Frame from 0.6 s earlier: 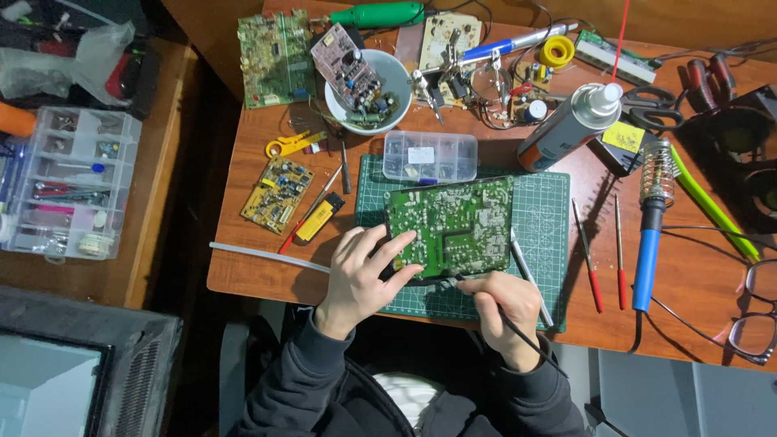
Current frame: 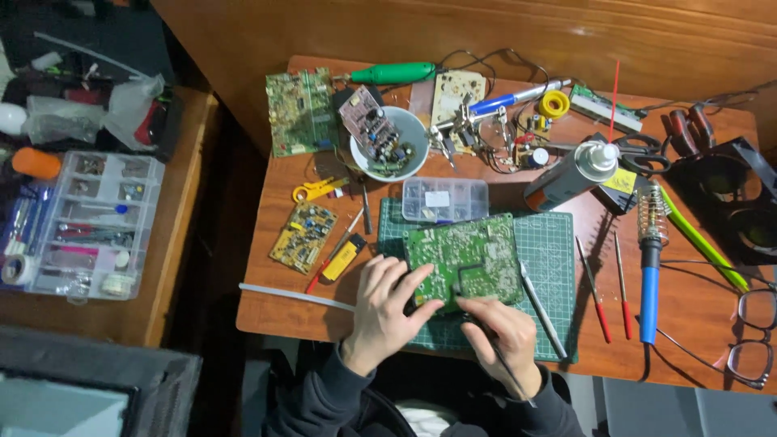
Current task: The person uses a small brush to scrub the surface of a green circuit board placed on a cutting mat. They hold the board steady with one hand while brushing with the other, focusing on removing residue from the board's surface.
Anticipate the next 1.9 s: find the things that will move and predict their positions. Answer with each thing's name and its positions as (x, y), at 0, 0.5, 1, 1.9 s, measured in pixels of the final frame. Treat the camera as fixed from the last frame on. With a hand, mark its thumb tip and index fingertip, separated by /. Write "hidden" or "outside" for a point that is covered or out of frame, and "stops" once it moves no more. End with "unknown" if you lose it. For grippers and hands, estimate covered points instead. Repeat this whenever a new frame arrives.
small black brush: (489, 340) (513, 321) (502, 328) (509, 334)
left hand: (442, 298)/(430, 266) (451, 307)/(425, 267) (441, 295)/(411, 256) (423, 279)/(412, 267)
right hand: (464, 319)/(459, 302) (490, 301)/(488, 302) (478, 301)/(477, 304) (505, 313)/(481, 307)

